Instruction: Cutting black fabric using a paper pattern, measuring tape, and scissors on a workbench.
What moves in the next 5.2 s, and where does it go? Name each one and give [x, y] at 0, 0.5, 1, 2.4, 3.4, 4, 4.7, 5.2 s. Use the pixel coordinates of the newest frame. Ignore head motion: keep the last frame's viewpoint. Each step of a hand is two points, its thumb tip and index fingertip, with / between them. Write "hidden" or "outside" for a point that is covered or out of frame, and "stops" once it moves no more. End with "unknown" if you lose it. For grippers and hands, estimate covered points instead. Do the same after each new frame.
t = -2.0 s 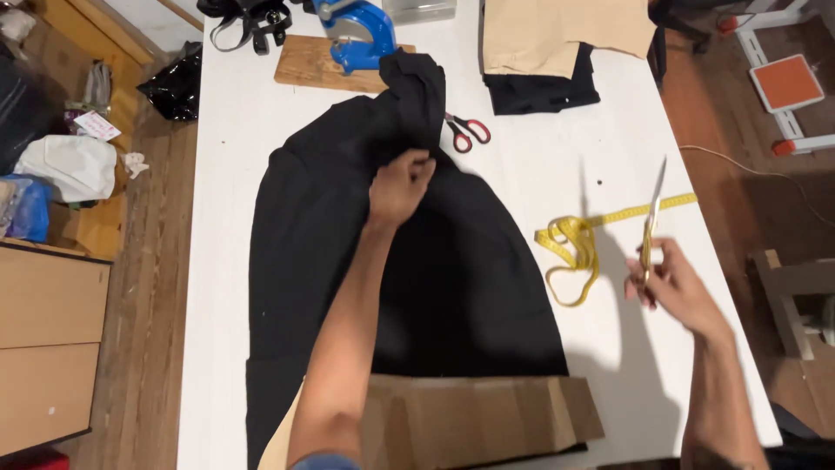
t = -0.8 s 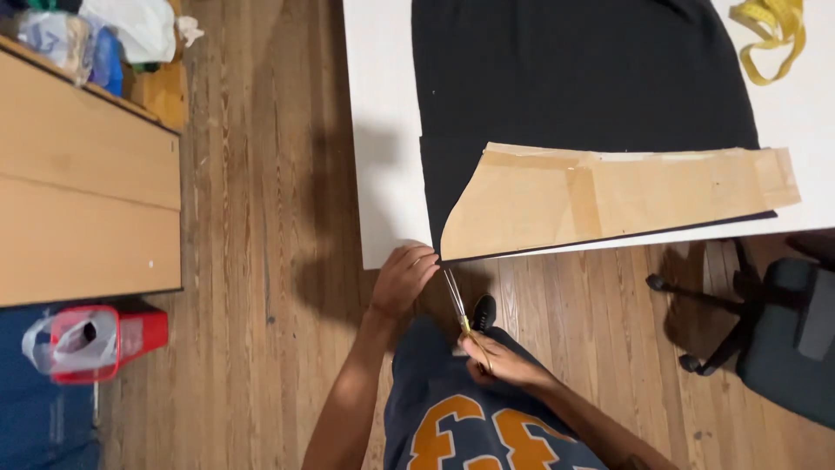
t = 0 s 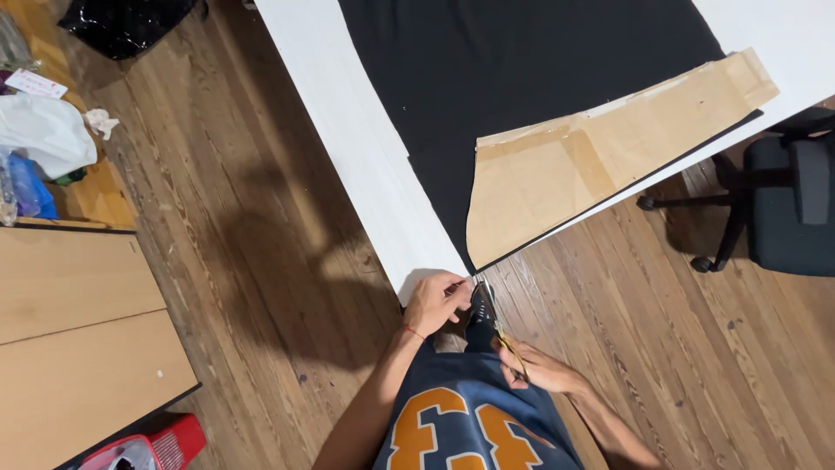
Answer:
gold-handled scissors: [498, 330] [496, 322] [495, 317] [487, 310] [487, 312] [488, 316] stops
left hand: [468, 287]/[470, 286] [461, 278]/[465, 278] [452, 275]/[455, 274] [468, 280]/[467, 282] [471, 288]/[470, 289] [478, 299]/[474, 298] [471, 299]/[463, 295] [483, 280]/[485, 268]
right hand: [502, 348]/[493, 356] [500, 340]/[497, 349] [500, 337]/[493, 342] [484, 333]/[481, 336] [484, 325]/[470, 326] [484, 329]/[471, 333] [488, 330]/[477, 334] [487, 335]/[482, 348]

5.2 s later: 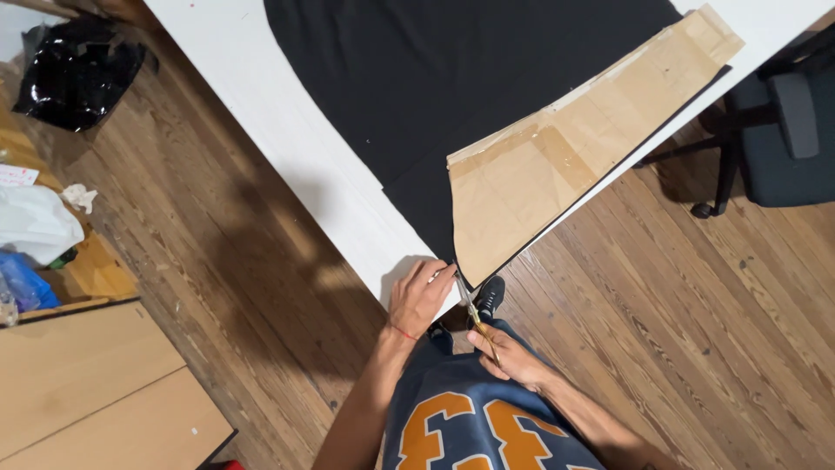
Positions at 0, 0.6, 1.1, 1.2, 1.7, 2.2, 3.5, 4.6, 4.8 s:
gold-handled scissors: [474, 313] [474, 316] [472, 313] [471, 313] [469, 309] [465, 303] [465, 295] [467, 285] [470, 281]
left hand: [453, 281]/[453, 268] [453, 280]/[451, 277] [453, 282]/[450, 277] [453, 282]/[450, 277] [453, 282]/[451, 278] [451, 282]/[450, 278] [449, 284]/[451, 283] stops
right hand: [471, 332]/[470, 344] [473, 333]/[465, 342] [469, 332]/[467, 343] [468, 330]/[464, 341] [461, 329]/[457, 336] [459, 320]/[454, 331] [459, 311]/[450, 321] [457, 300]/[448, 307] [464, 290]/[448, 302]

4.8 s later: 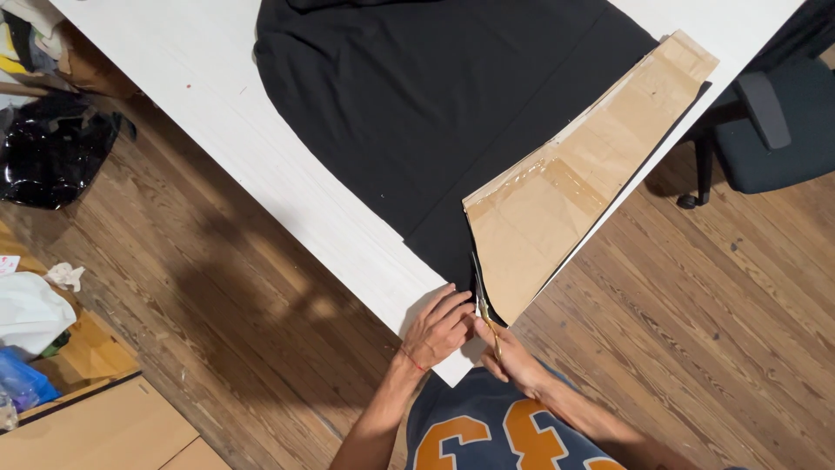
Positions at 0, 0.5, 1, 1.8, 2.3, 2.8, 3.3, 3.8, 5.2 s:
gold-handled scissors: [483, 308] [483, 303] [485, 305] [484, 302] [487, 299] [487, 295] [488, 279] [488, 281] [485, 259]
left hand: [467, 322]/[466, 317] [470, 322]/[470, 315] [468, 326]/[469, 319] [465, 329]/[470, 319] [469, 333]/[473, 322] [471, 335]/[473, 323] [473, 336]/[472, 327] [473, 336]/[471, 331] [478, 345]/[475, 334]
right hand: [480, 319]/[464, 332] [477, 318]/[467, 335] [479, 317]/[469, 334] [480, 319]/[468, 333] [484, 310]/[471, 328] [479, 309]/[470, 324] [489, 292]/[478, 317] [482, 291]/[478, 316] [482, 271]/[476, 292]

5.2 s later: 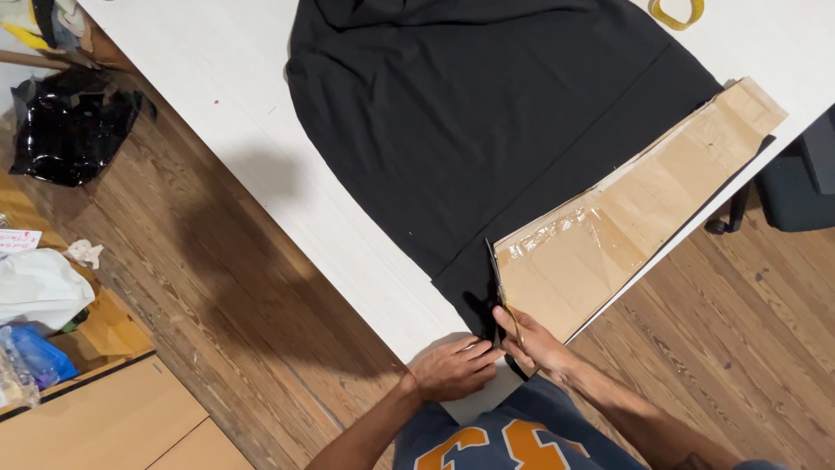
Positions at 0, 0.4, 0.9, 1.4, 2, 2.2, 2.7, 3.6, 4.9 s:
gold-handled scissors: [501, 294] [500, 284] [499, 274] [498, 270] [508, 311] [537, 360] [659, 377] outside [819, 82]
left hand: [487, 381]/[485, 369] [488, 381]/[486, 370] [487, 379]/[486, 370] [488, 380]/[487, 369] [473, 346]/[469, 344] [405, 288]/[403, 284] [527, 326]/[509, 273] [566, 363]/[545, 320] [585, 346]/[561, 323]
right hand: [497, 308]/[488, 325] [498, 299]/[492, 319] [497, 290]/[493, 309] [496, 285]/[495, 306] [518, 307]/[518, 339] [554, 364]/[542, 395] [689, 391]/[646, 410] outside/[824, 222] [816, 98]/[815, 116]

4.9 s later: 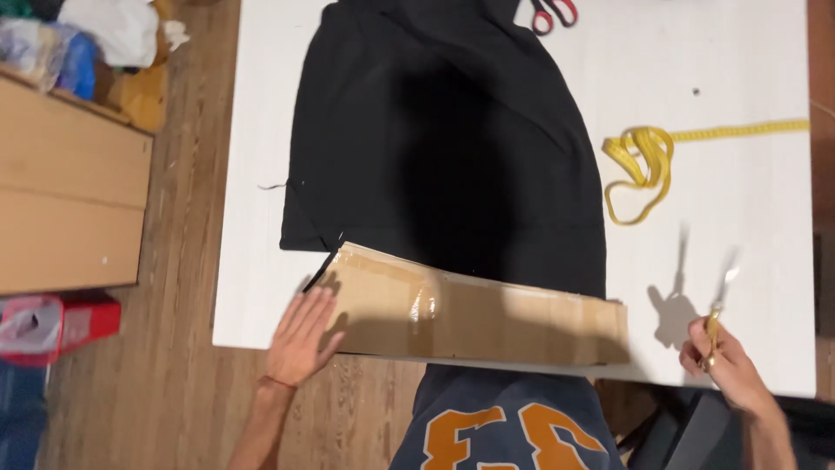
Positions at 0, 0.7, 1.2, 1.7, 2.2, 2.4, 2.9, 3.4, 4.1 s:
gold-handled scissors: [715, 313] [565, 284] [560, 282] [554, 278] [547, 274] [547, 273] [539, 269] [538, 269] [530, 266]
left hand: [342, 332]/[333, 295] [494, 325]/[469, 307] [484, 307]/[460, 282] [491, 305]/[461, 281] stops
right hand: [697, 321]/[696, 342] [575, 293]/[593, 299] [576, 291]/[588, 297] [565, 291]/[586, 293] [559, 287]/[574, 291] [558, 288]/[575, 287] [552, 281]/[570, 286] [548, 284]/[564, 288] [539, 282]/[559, 285]

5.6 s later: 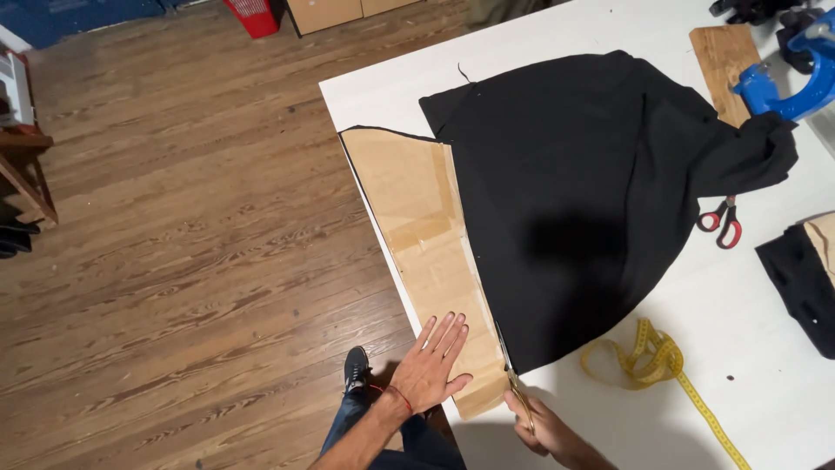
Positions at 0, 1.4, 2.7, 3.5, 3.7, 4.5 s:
gold-handled scissors: [513, 379] [506, 368] [506, 361] [509, 362] [508, 358] [512, 354]
brown paper pattern: [428, 255] [428, 255] [428, 255] [425, 267] [420, 271] [431, 262]
left hand: [471, 377]/[463, 325] [467, 378]/[457, 325] [455, 392]/[463, 332] [479, 384]/[486, 352] [494, 399]/[501, 367] [505, 394]/[509, 365]
right hand: [508, 394]/[499, 409] [501, 376]/[499, 402] [497, 379]/[489, 386] [508, 357]/[510, 384] stops

